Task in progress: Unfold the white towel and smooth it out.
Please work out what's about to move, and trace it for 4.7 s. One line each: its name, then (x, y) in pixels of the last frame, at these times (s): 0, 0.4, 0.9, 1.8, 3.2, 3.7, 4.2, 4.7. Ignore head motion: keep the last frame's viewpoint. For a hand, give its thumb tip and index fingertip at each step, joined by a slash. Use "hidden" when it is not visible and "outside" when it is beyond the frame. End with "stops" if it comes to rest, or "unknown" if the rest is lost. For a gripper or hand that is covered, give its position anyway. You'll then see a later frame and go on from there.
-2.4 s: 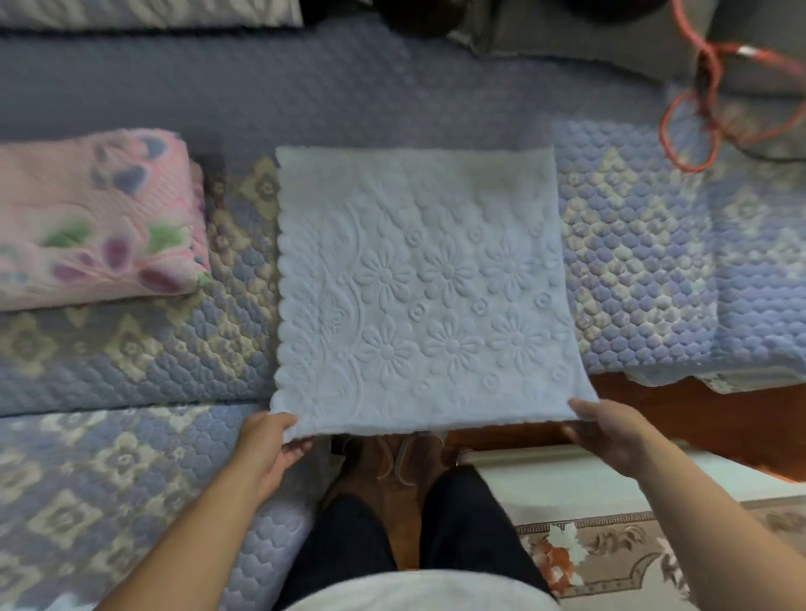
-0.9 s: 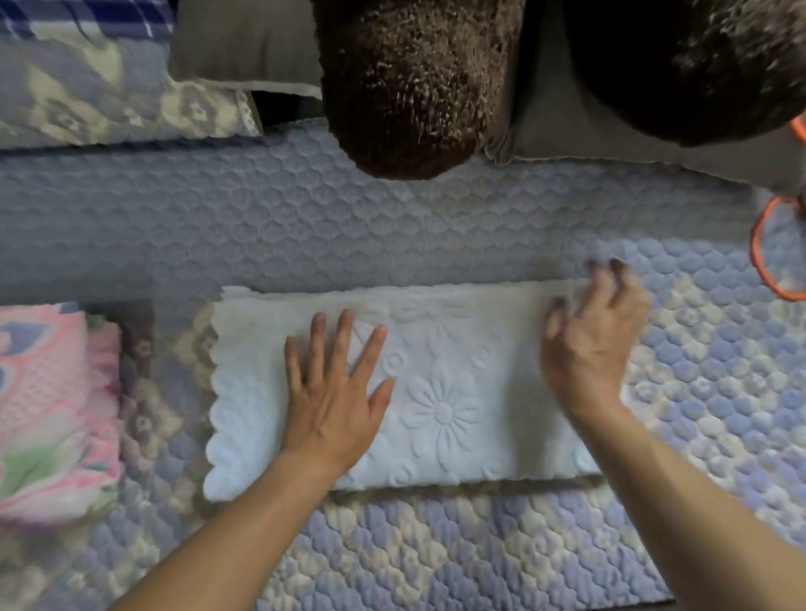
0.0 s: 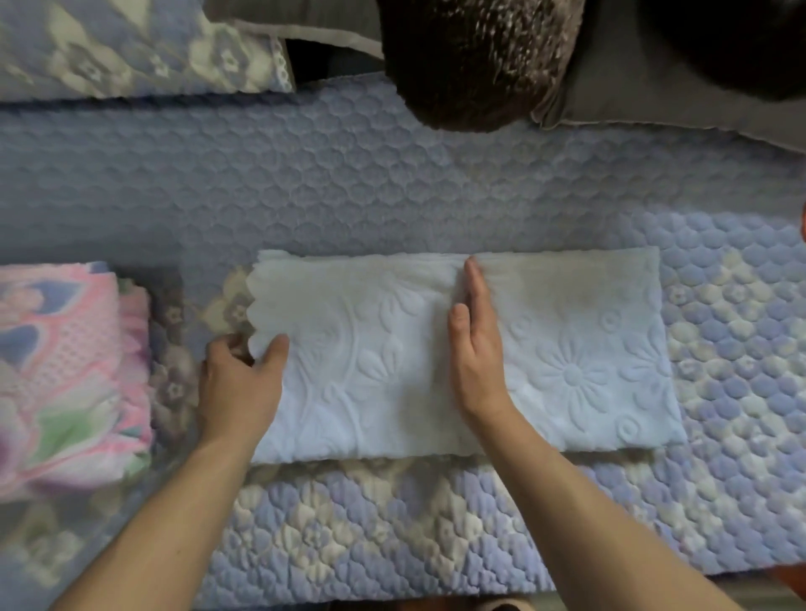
pale blue embossed towel: (453, 353) (471, 366) (633, 357) (623, 346) outside outside stops
left hand: (283, 334)/(247, 343) (356, 370)/(351, 327) (586, 358)/(586, 308) (567, 360)/(550, 307) outside outside outside outside
right hand: (457, 303)/(468, 267) (462, 280)/(464, 264) (653, 323)/(645, 301) (637, 310)/(678, 270) outside outside/(8, 423) outside outside

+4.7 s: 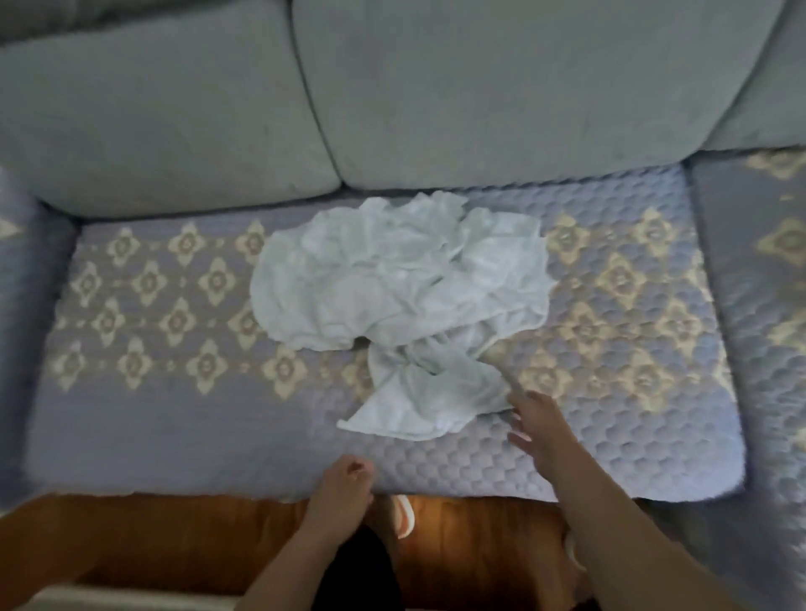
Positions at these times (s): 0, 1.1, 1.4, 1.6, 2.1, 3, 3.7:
large white floral towel: (405, 296) (513, 234) (470, 98) (464, 156) (516, 260) (289, 263) (301, 252)

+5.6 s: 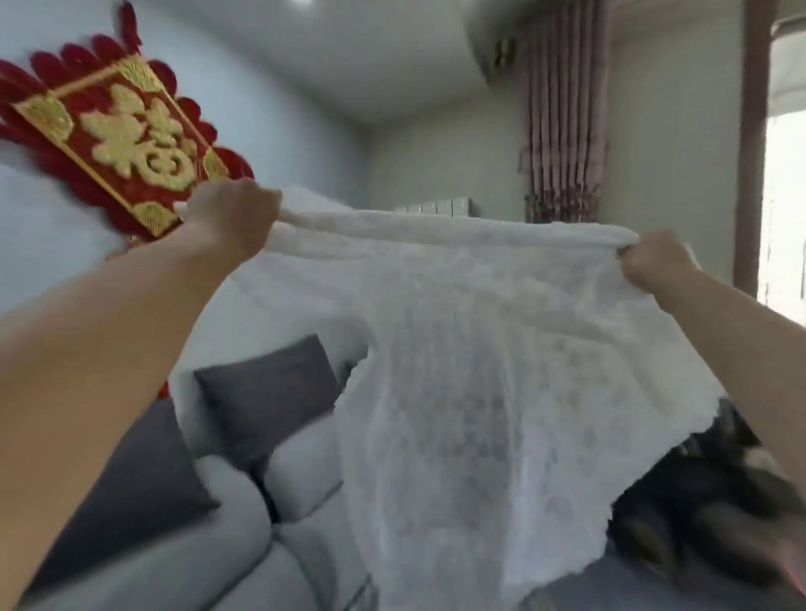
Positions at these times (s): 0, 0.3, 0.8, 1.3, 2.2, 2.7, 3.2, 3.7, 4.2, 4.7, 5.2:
large white floral towel: (466, 378) outside outside outside hidden hidden hidden hidden hidden hidden hidden
left hand: (248, 206)/(258, 205) (104, 545)/(131, 523) outside unknown
right hand: (616, 248)/(624, 262) (529, 602)/outside outside unknown

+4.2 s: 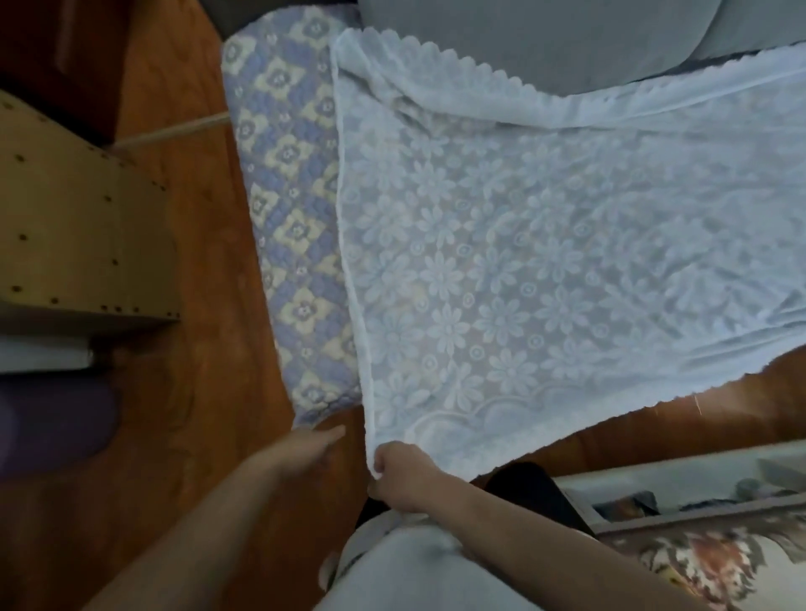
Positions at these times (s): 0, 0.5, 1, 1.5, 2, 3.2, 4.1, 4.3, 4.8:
large white floral towel: (554, 252) (586, 255) (612, 247) (720, 229) (680, 229) outside outside outside outside
left hand: (352, 438)/(344, 448) (350, 457)/(364, 468) (347, 442)/(352, 453) (332, 452)/(328, 470) (368, 443)/(367, 452) outside outside outside outside
right hand: (373, 482)/(375, 476) (509, 461)/(505, 463) (570, 376)/(561, 381) (745, 399)/(756, 412) (742, 426)/(729, 434) outside outside outside outside

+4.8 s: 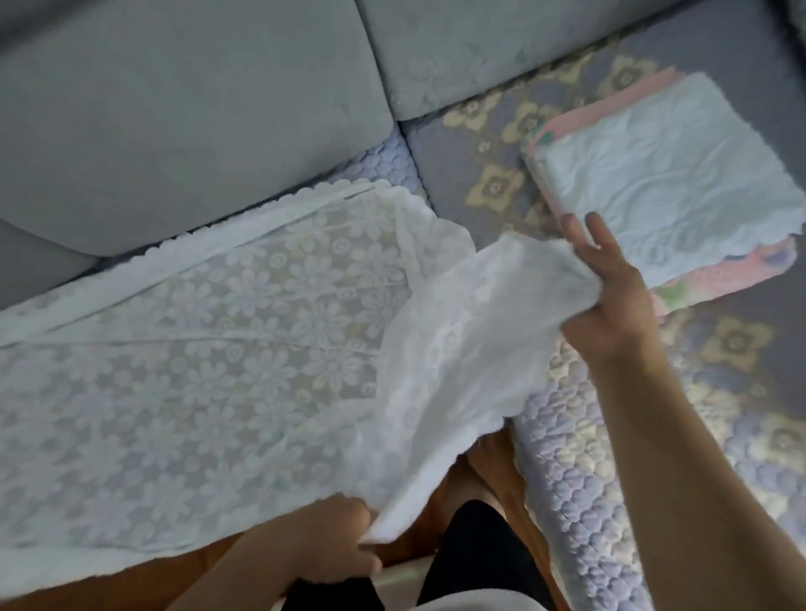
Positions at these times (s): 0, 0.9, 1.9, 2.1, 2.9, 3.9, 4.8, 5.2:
large white floral towel: (264, 378) (396, 371) (361, 368) (451, 301) (509, 255) (501, 298) (331, 335) (93, 463)
left hand: (385, 554)/(377, 534) (464, 287)/(477, 280) (387, 269)/(386, 291) outside (555, 445)/(542, 431) (533, 439)/(534, 425) (450, 462)/(464, 417) outside/(18, 567)
right hand: (568, 252)/(575, 234) (681, 472)/(686, 478) (610, 486)/(626, 501) outside outside/(800, 436) outside (468, 463)/(478, 464) outside

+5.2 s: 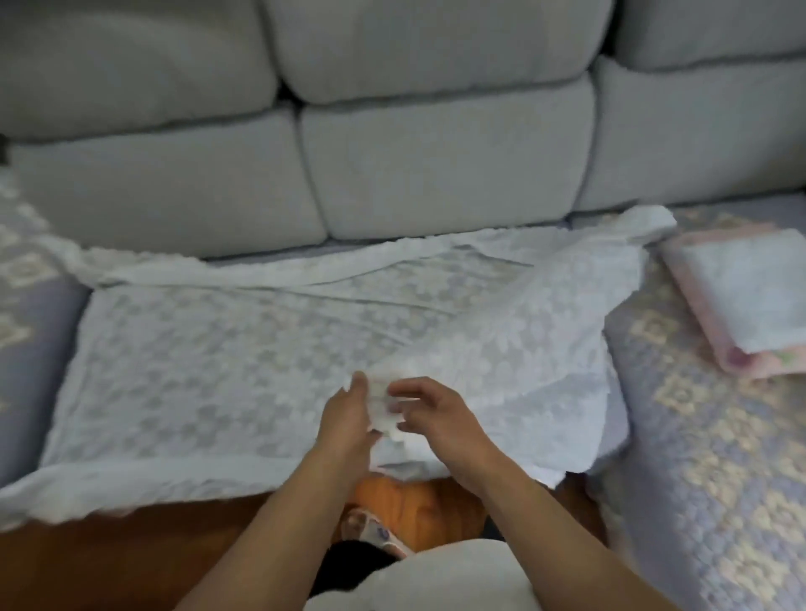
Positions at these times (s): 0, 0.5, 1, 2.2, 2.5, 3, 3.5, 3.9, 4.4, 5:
large white floral towel: (353, 359) (271, 358) (184, 361) (4, 406) outside (56, 439) outside outside outside outside
left hand: (362, 372)/(378, 382) (239, 412)/(254, 424) (37, 496)/(46, 493) outside outside outside outside outside outside outside
right hand: (407, 415)/(389, 395) (243, 444)/(243, 395) (199, 388)/(207, 401) (216, 393)/(226, 403) (112, 356)/(113, 378) (113, 372)/(124, 393) outside outside outside outside

